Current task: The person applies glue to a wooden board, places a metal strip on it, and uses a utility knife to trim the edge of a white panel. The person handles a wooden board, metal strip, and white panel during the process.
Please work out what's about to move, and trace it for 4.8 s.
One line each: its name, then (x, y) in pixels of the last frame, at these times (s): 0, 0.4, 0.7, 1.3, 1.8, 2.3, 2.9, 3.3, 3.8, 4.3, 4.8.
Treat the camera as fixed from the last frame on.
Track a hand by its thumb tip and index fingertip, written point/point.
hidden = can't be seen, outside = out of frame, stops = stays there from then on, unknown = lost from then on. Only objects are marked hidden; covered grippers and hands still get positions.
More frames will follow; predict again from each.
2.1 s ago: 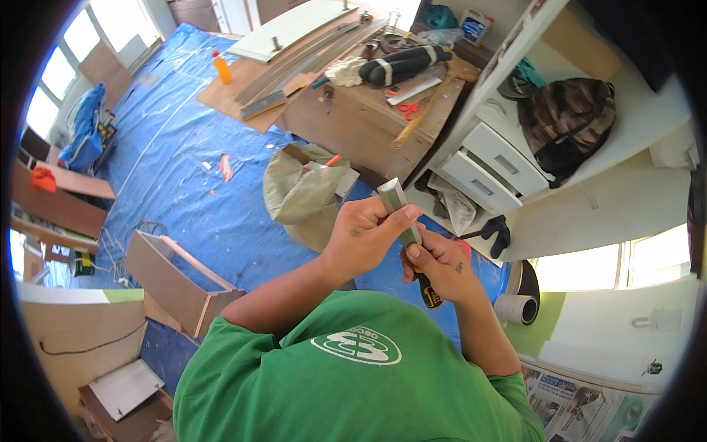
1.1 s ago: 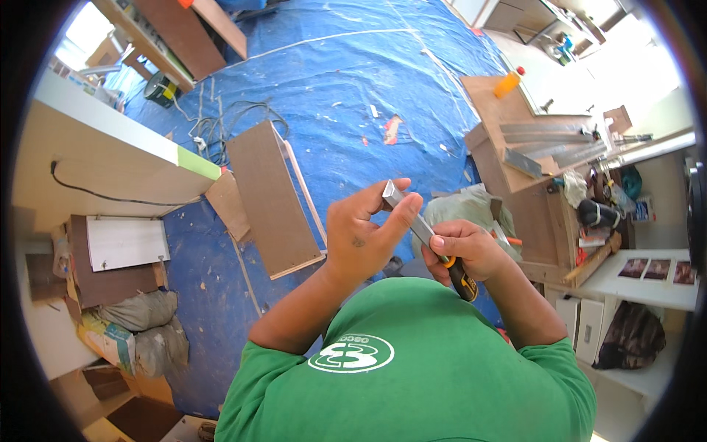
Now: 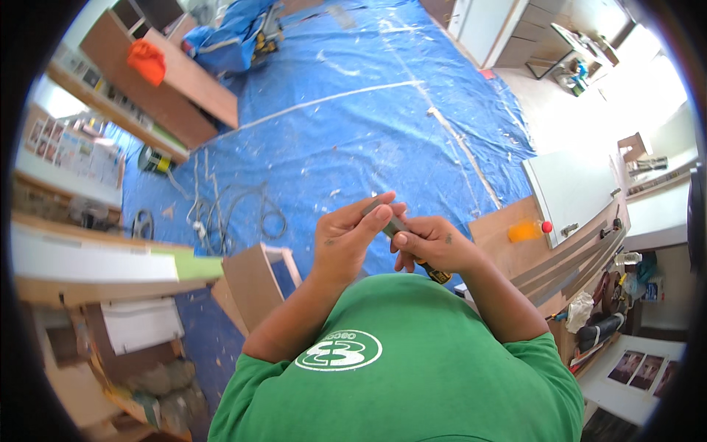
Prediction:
chisel with black and yellow handle: (410, 240) (346, 137) (358, 100) (430, 47) (494, 64) (527, 74) (500, 124) (488, 113) (521, 125) (548, 139) (540, 149)
left hand: (377, 207)/(387, 198) (314, 105)/(333, 114) (329, 69)/(347, 80) (405, 24)/(406, 28) (414, 26)/(416, 29) (487, 32)/(481, 36) (459, 56)/(456, 53) (550, 92)/(551, 94) (581, 139)/(581, 144) (540, 173)/(537, 175) (535, 173)/(526, 181)
right hand: (392, 237)/(391, 253) (339, 138)/(345, 161) (351, 97)/(355, 120) (431, 40)/(431, 57) (498, 56)/(490, 60) (541, 73)/(535, 75) (514, 135)/(512, 135) (496, 124)/(491, 125) (519, 134)/(517, 141) (546, 144)/(533, 151) (541, 152)/(532, 160)

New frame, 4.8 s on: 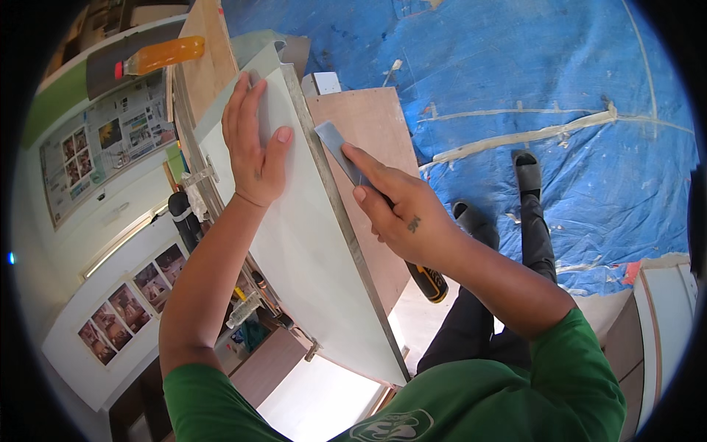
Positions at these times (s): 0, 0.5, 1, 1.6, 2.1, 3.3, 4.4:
chisel with black and yellow handle: (381, 203) (364, 199) (366, 197) stops

